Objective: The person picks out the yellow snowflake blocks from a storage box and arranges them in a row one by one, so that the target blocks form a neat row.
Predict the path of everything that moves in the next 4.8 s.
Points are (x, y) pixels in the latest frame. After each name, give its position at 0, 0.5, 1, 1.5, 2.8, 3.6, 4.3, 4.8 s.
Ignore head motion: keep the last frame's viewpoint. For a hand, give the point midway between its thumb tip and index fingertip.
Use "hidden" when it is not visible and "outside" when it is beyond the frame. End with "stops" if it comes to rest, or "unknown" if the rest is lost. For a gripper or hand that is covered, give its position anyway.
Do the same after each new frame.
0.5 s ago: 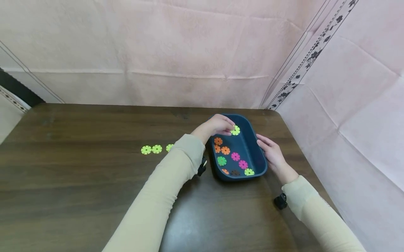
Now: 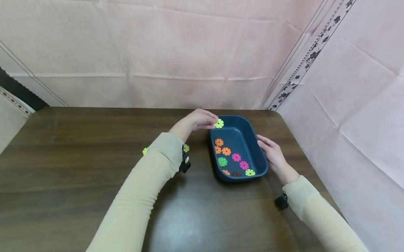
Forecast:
yellow snowflake block: (219, 123) (193, 124) (170, 131) (150, 137) (136, 151) stops
left hand: (217, 120) (190, 122) (167, 128) (146, 135) (135, 145) (212, 130) (254, 156) (254, 169)

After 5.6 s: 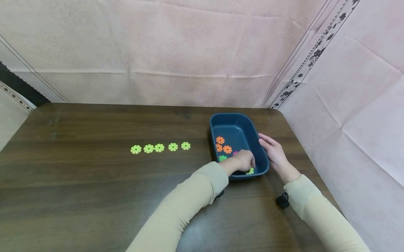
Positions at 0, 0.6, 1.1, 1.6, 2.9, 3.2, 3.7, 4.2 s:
yellow snowflake block: (250, 170) (248, 152) (236, 131) (219, 121) (145, 125) (130, 134) (122, 145) (121, 150)
left hand: (251, 168) (249, 150) (233, 128) (216, 118) (142, 123) (129, 132) (119, 143) (118, 148)

